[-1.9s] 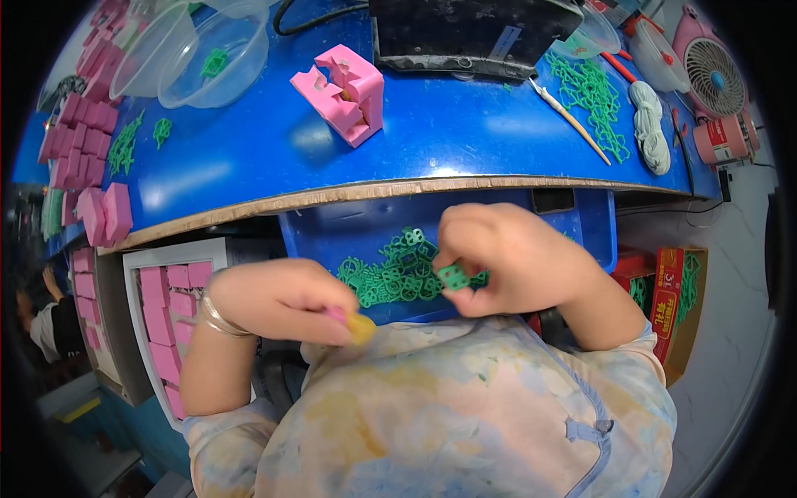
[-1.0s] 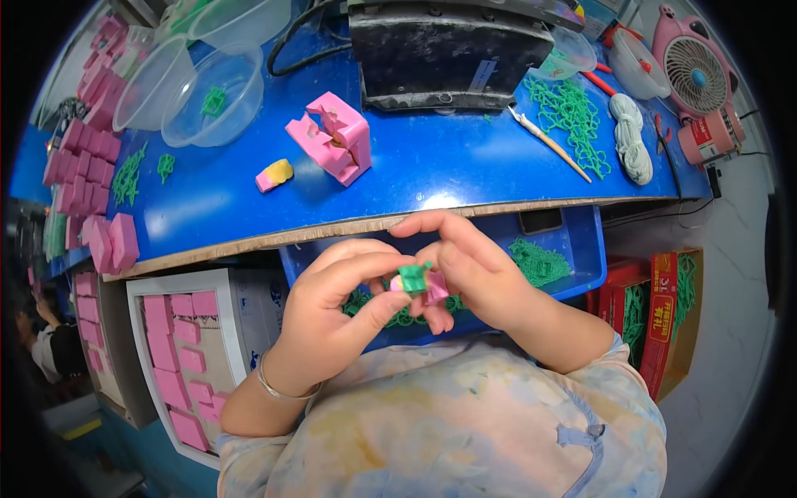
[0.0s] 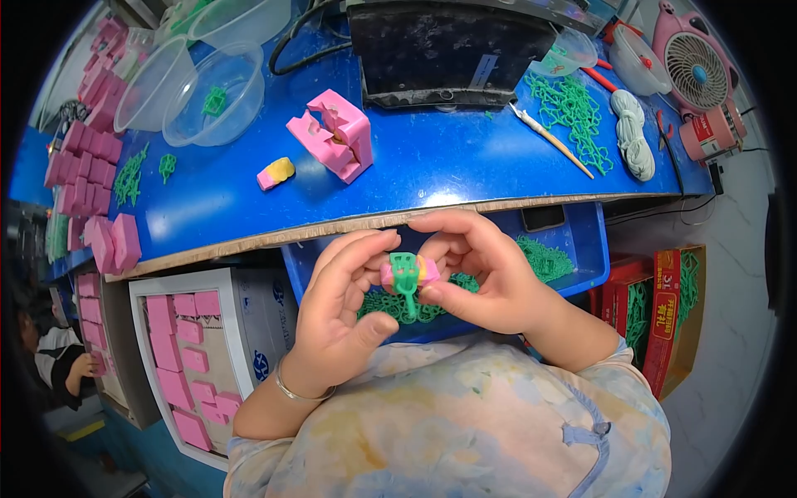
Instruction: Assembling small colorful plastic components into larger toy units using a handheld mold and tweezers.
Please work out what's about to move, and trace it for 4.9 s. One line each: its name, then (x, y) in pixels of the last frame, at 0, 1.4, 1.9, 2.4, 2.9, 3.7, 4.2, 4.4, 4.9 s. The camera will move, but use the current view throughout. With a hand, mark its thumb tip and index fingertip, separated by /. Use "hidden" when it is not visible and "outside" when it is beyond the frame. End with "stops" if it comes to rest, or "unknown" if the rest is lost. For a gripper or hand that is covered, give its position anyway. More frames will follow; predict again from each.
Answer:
pink and yellow mold insert: (418, 271) (413, 296) (417, 301) (418, 297) (443, 310) (434, 310) (430, 310) (432, 305) (442, 288)
green openwork molded ring: (403, 273) (394, 303) (397, 314) (388, 305) (347, 277) (374, 289) (394, 352) (351, 257) (363, 257)
left hand: (398, 306)/(393, 245) (400, 323)/(403, 274) (411, 321)/(409, 283) (408, 325)/(401, 276) (371, 308)/(340, 241) (388, 312)/(384, 294) (392, 322)/(379, 317) (376, 285)/(366, 274) (378, 277)/(390, 258)
right hand: (425, 298)/(410, 224) (422, 316)/(416, 286) (412, 301)/(423, 287) (427, 275)/(427, 285) (420, 274)/(399, 293) (404, 317)/(411, 329) (398, 281)/(426, 307) (411, 256)/(401, 259) (391, 298)/(389, 249)

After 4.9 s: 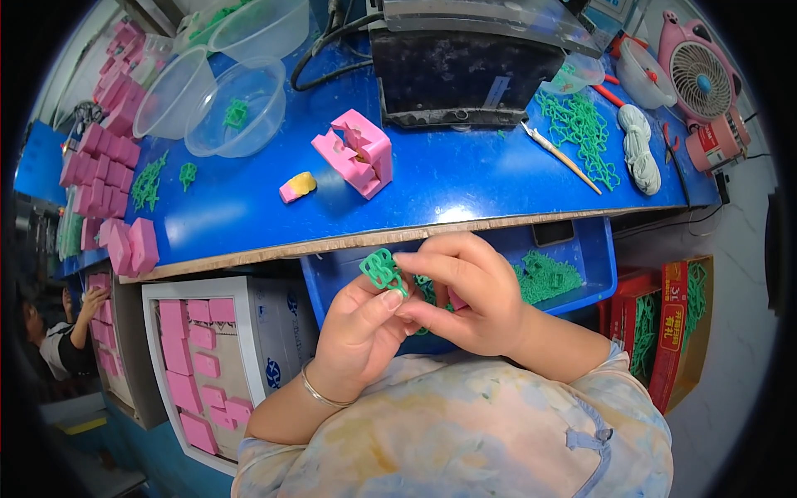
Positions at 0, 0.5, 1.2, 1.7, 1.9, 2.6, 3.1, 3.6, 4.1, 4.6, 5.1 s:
pink split mold block: (354, 153) (354, 153) (354, 153) (354, 153) (354, 153) (354, 153) (354, 153) (354, 153) (354, 153) (354, 153) (369, 192)
pink and yellow mold insert: (298, 187) (298, 187) (298, 187) (298, 187) (298, 187) (298, 187) (364, 274) (398, 305) (421, 326) (453, 212) (413, 181)
pink and yellow mold insert: (456, 300) hidden hidden hidden hidden (453, 281) (423, 276) (427, 303) (431, 355) (450, 258) (410, 205)
green openwork molded ring: (382, 270) (390, 288) (404, 295) (401, 300) (402, 300) (247, 111) (247, 111) (247, 111) (247, 111) hidden hidden
left hand: (395, 289)/(407, 271) (413, 310)/(422, 299) (408, 315)/(398, 268) (405, 318)/(395, 283) (408, 320)/(397, 283) (240, 142)/(217, 126) (372, 295)/(354, 266) (404, 316)/(409, 283) (413, 343)/(433, 305) (371, 186)/(308, 137) (359, 214)/(345, 157)
right hand: (407, 310)/(407, 263) (413, 325)/(403, 277) (423, 305)/(416, 275) (434, 301)/(427, 282) (435, 301)/(429, 281) (459, 267)/(442, 257) (444, 288)/(424, 252) (435, 320)/(427, 278) (441, 359)/(413, 303) (442, 272)/(454, 176) (428, 223)/(423, 164)

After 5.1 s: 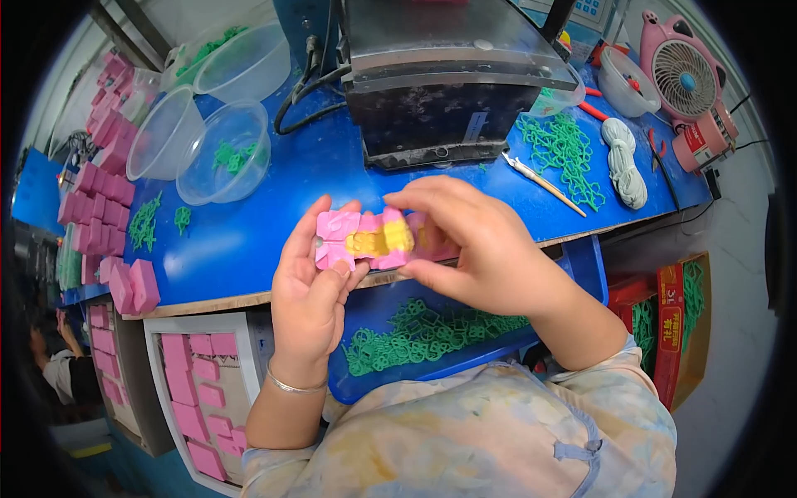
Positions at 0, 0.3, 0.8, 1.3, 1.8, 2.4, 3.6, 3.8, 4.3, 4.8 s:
pink split mold block: (355, 240) (378, 238) (422, 316) (422, 320) (416, 304) (420, 324) (294, 303) (250, 286) (344, 118) outside
pink split mold block: hidden hidden outside outside outside outside outside (459, 8) (372, 259) (410, 284)
pink and yellow mold insert: (396, 228) (389, 239) (414, 302) (416, 309) hidden hidden hidden hidden hidden hidden
pink and yellow mold insert: (395, 250) (389, 250) (423, 325) (417, 323) hidden hidden hidden hidden hidden hidden
clear plastic plate: (455, 56) (455, 56) (455, 56) (455, 56) (455, 56) (455, 56) (441, 46) (463, 94) (440, 298) (435, 269)
left hand: (348, 260)/(331, 202) (399, 271)/(356, 206) (408, 312)/(385, 266) (406, 321)/(422, 270) (410, 343)/(401, 259) (425, 384)/(407, 275) (259, 328)/(308, 254) (233, 299)/(259, 242) (402, 303)/(332, 196) (425, 319)/(405, 293)
right hand: (414, 266)/(404, 210) (400, 264)/(395, 209) (438, 308)/(422, 271) (435, 327)/(429, 286) (424, 330)/(439, 295) (444, 302)/(407, 277) (536, 54)/(455, 96) (552, 128)/(481, 144) (491, 349)/(437, 296) (475, 345)/(432, 296)

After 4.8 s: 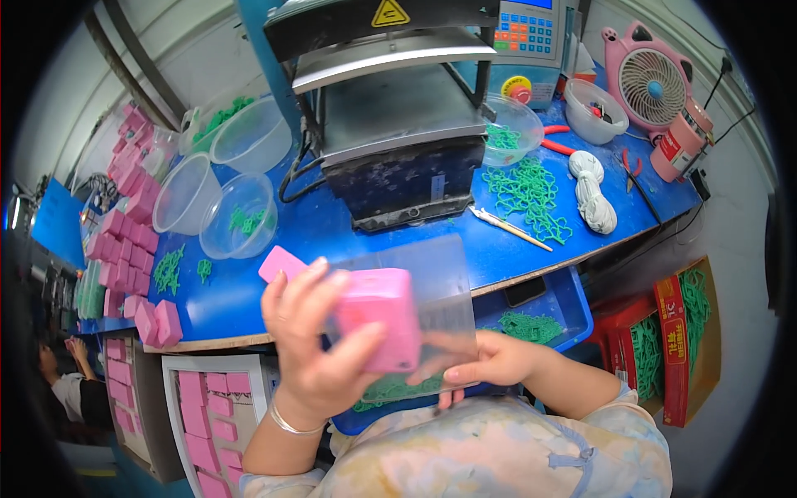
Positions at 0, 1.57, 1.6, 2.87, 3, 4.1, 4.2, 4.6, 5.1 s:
pink split mold block: (374, 319) (288, 275) (286, 275) (299, 280) (300, 278) (242, 416) stops
pink split mold block: (251, 468) (251, 468) (251, 468) (251, 468) (251, 468) (251, 468) (251, 468) (232, 437) (371, 286)
clear plastic plate: (411, 311) (411, 128) (411, 126) (390, 137) (389, 142) hidden hidden hidden (392, 139)
left hand: (394, 349)/(368, 324) (310, 281)/(256, 249) (308, 281)/(255, 249) (316, 287)/(246, 249) (327, 294)/(254, 249) (252, 425)/(233, 425) (249, 436)/(232, 440) (250, 439)/(220, 426) (387, 316)/(361, 262)
right hand: (448, 373)/(411, 334) (459, 124)/(431, 151) (459, 122)/(431, 151) (426, 109)/(421, 161) (440, 105)/(438, 156) (477, 101)/(484, 141) (485, 101)/(490, 142) (414, 233)/(429, 258) (366, 326)/(378, 262)

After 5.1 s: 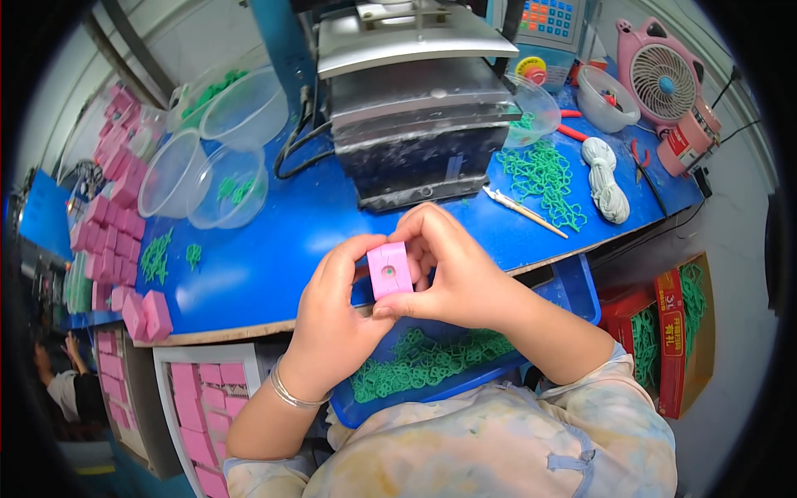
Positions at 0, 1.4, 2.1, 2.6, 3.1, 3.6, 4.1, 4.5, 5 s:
pink split mold block: (390, 270) (320, 250) (324, 236) stops
pink and yellow mold insert: hidden (449, 230) (397, 325) (395, 333) (408, 348) (415, 364) (425, 372) (430, 378) (437, 394)
pink and yellow mold insert: hidden (493, 236) (430, 306) (423, 314) (442, 342) (446, 350) (449, 356) (454, 363) (464, 374)
green openwork molded ring: hidden (469, 233) (413, 316) (409, 328) (426, 348) (431, 359) (436, 364) (442, 371) (451, 383)
left hand: (403, 301)/(376, 242) (346, 271)/(293, 236) (406, 337)/(381, 320) (386, 325)/(394, 339) (417, 350)/(421, 356) (405, 353)/(409, 386) (411, 360)/(407, 397) (419, 369)/(410, 403) (424, 381)/(405, 412)
right hand: (381, 314)/(395, 242) (505, 226)/(424, 222) (438, 308)/(404, 278) (426, 319)/(405, 308) (417, 367)/(423, 340) (428, 380)/(418, 356) (439, 388)/(432, 364) (449, 393)/(440, 369) (463, 401)/(454, 381)

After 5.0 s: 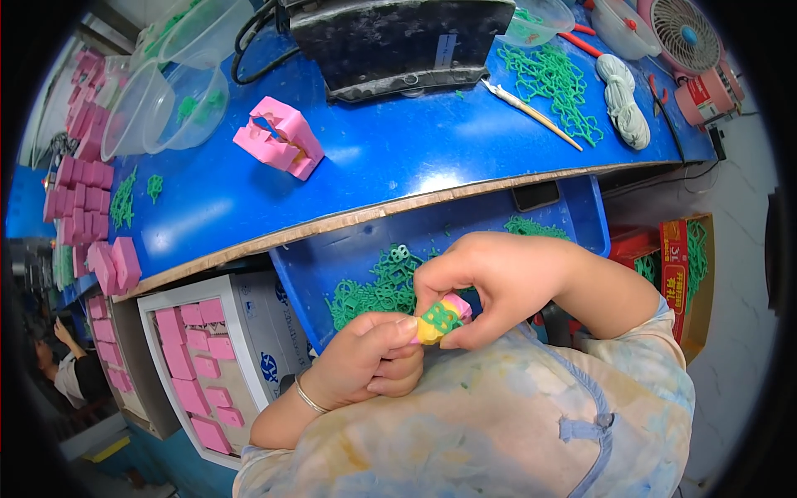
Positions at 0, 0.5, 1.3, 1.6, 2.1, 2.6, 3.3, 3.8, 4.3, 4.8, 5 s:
pink and yellow mold insert: (425, 332) (236, 188) (221, 191) stops
pink and yellow mold insert: (457, 306) (472, 254) (417, 268) (413, 274) (408, 272) (411, 272) (430, 296) (427, 292) (415, 293) (420, 260) (420, 258)
green openwork molded ring: (441, 317) (462, 253) (398, 268) (395, 276) (388, 269) (392, 278) (358, 280) (371, 277) (318, 248) (376, 265) (377, 265)
left hand: (408, 315)/(387, 352) (223, 197)/(229, 210) (388, 294)/(392, 261) (377, 278)/(386, 261) (389, 290)/(385, 244) (405, 321)/(393, 247) (382, 305)/(349, 250) (389, 299)/(384, 275) (342, 267)/(333, 250) (388, 291)/(387, 275) (385, 304)/(365, 265)
right hand: (456, 340)/(445, 315) (450, 276)/(446, 260) (430, 266)/(394, 236) (419, 284)/(395, 251) (419, 283)/(402, 243) (418, 288)/(412, 257) (396, 306)/(397, 310) (399, 300)/(402, 300) (386, 274)/(404, 301) (384, 298)/(362, 237) (385, 295)/(362, 240)

